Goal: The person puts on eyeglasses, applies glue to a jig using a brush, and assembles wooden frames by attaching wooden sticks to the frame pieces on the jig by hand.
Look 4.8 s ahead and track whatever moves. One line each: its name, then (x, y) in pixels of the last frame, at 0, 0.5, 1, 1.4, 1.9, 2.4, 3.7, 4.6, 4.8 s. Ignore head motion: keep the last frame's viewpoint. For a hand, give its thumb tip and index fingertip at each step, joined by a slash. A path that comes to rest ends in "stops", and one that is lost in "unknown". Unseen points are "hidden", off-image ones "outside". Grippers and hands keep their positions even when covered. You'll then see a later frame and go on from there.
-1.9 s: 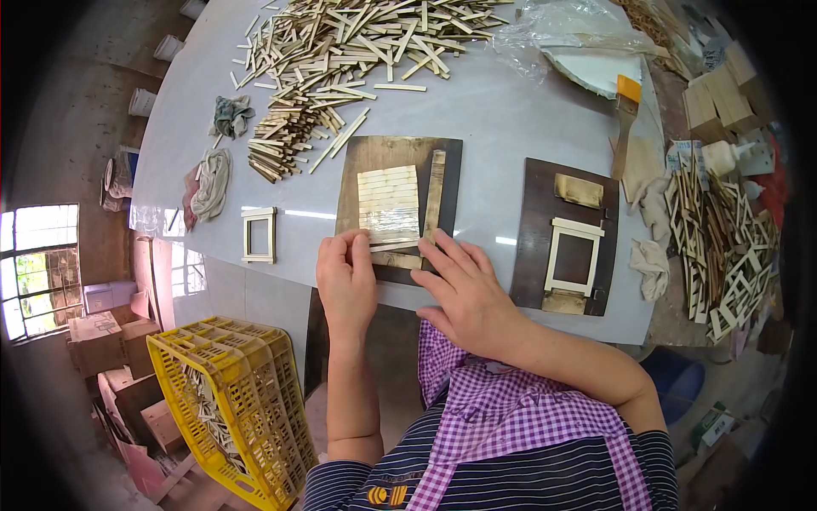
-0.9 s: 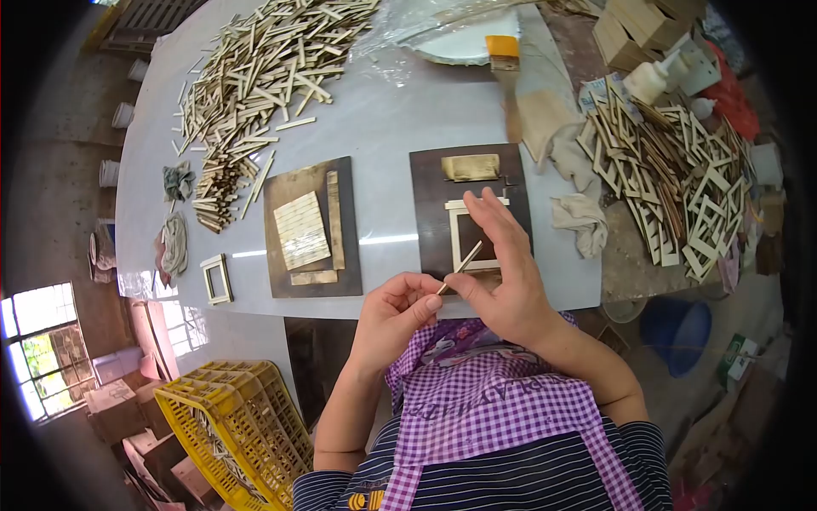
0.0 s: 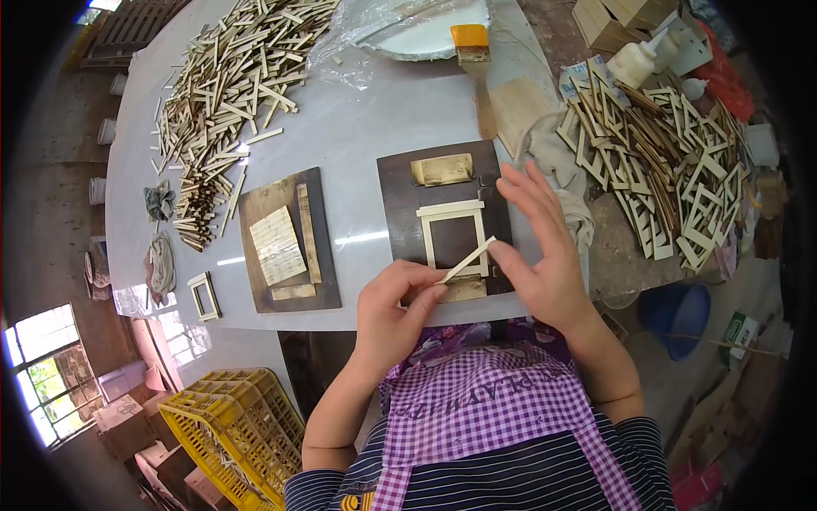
thin wooden stick: (466, 261) (475, 268) (473, 274) (478, 274) (493, 260) (500, 272) (509, 255) (451, 275) (451, 276)
small off-white rag: (576, 222) (576, 222) (576, 222) (576, 222) (566, 218) (524, 259) (573, 230) stops
left hand: (442, 288)/(437, 271) (448, 289)/(435, 298) (449, 293)/(435, 307) (457, 296)/(443, 310) (459, 280)/(459, 277) (485, 288)/(494, 285) (476, 276)/(482, 263) (420, 283)/(421, 272) (420, 284)/(423, 273)
right hand: (496, 249)/(501, 186) (481, 258)/(477, 209) (486, 256)/(478, 211) (499, 245)/(491, 203) (564, 229)/(567, 207) (531, 273)/(521, 256) (558, 243)/(556, 221) (465, 309)/(459, 277) (463, 309)/(457, 276)

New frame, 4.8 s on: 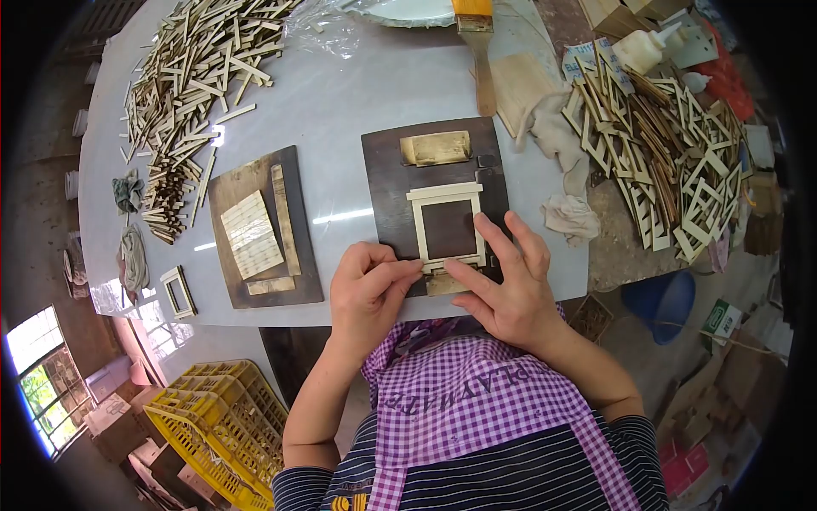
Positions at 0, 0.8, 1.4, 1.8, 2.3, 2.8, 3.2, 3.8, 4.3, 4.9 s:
thin wooden stick: (446, 266) (437, 267) (449, 264) (454, 264) (452, 264) (455, 263) (459, 260) (449, 268) (444, 282) (446, 252)
rectangular wooden frame: (449, 226) (449, 226) (449, 226) (449, 226) (448, 226) (449, 225) (451, 221) (438, 224) (435, 236) (440, 213)
left hand: (410, 274)/(414, 263) (399, 280)/(401, 254) (412, 298)/(409, 263) (432, 301)/(435, 258) (424, 278)/(416, 243) (431, 221)/(401, 232) (423, 214)/(404, 229) (401, 221)/(386, 248) (395, 235)/(380, 262) (412, 205)/(392, 224)
right hand: (458, 301)/(452, 267) (453, 301)/(449, 266) (461, 299)/(462, 260) (467, 298)/(473, 251) (466, 304)/(462, 243) (468, 294)/(462, 240) (484, 288)/(499, 224) (501, 271)/(519, 216) (499, 274)/(512, 224) (486, 266)/(492, 217)

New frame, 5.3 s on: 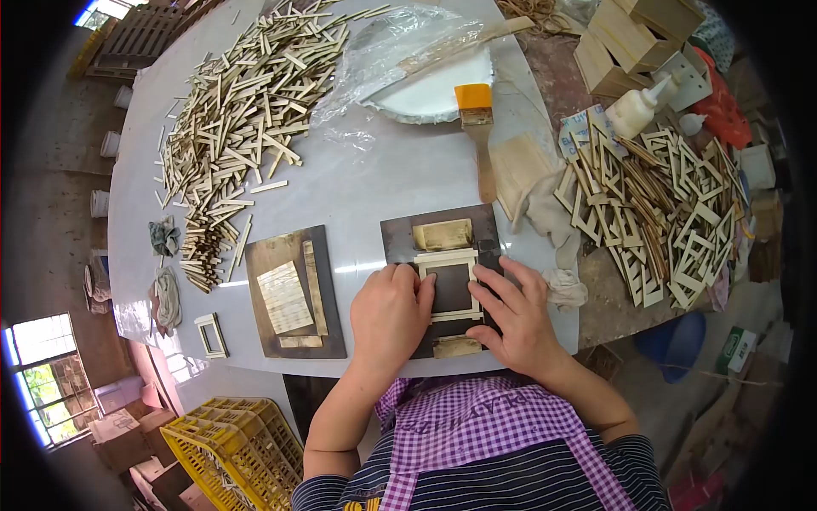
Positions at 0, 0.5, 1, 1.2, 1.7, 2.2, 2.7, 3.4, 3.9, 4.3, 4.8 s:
thin wooden stick: (454, 317) (456, 313) (453, 312) (455, 312) (453, 313) (453, 311) (454, 312) (456, 315) (433, 333) (416, 373) (410, 383)
rectangular wooden frame: (449, 285) (450, 283) (450, 283) (450, 282) (451, 285) (452, 284) (450, 285) (450, 286) (432, 301) (414, 330) (409, 336)
left hand: (428, 279)/(412, 291) (445, 324)/(428, 287) (452, 340)/(435, 296) (452, 339)/(435, 299) (416, 300)/(407, 288) (424, 285)/(411, 288) (428, 283)/(413, 288) (430, 285)/(414, 295) (402, 305)/(389, 317) (378, 338)/(368, 357) (375, 346)/(364, 366)
right hand: (466, 334)/(476, 288) (466, 330)/(480, 281) (467, 276)/(481, 260) (462, 266)/(480, 258) (462, 263)/(484, 255) (464, 265)/(484, 254) (456, 268)/(477, 253) (454, 271)/(476, 254) (459, 327)/(493, 311) (484, 355)/(516, 348) (491, 359)/(517, 354)

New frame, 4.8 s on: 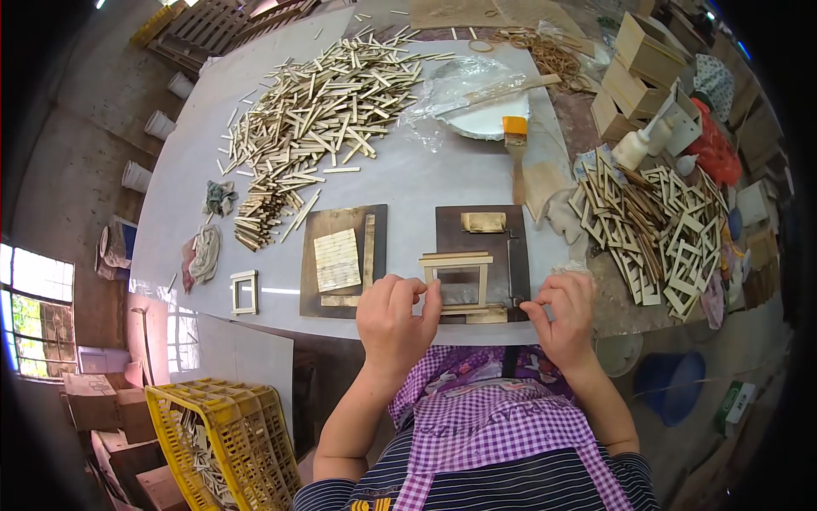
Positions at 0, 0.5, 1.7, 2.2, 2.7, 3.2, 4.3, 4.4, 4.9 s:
thin wooden stick: (457, 312) (420, 313) (245, 312) stops
rectangular wooden frame: (456, 282) (422, 284) (245, 291) stops
thin wooden stick: hidden hidden hidden hidden hidden hidden (333, 237) (332, 235) (390, 260)
left hand: (429, 283)/(419, 295) (395, 281)/(382, 300) (234, 293)/(230, 302) (230, 293)/(225, 301) (234, 292)/(229, 300) (228, 280)/(222, 283) (313, 246)/(310, 242) (313, 245)/(311, 240) (363, 263)/(366, 254)
right hand: (520, 308)/(541, 303) (543, 298)/(556, 294) (560, 286)/(567, 274) (560, 286)/(565, 274) (559, 285)/(566, 274) (568, 281)/(575, 266) (652, 235)/(656, 227) (652, 231)/(657, 223) (610, 201)/(609, 184)

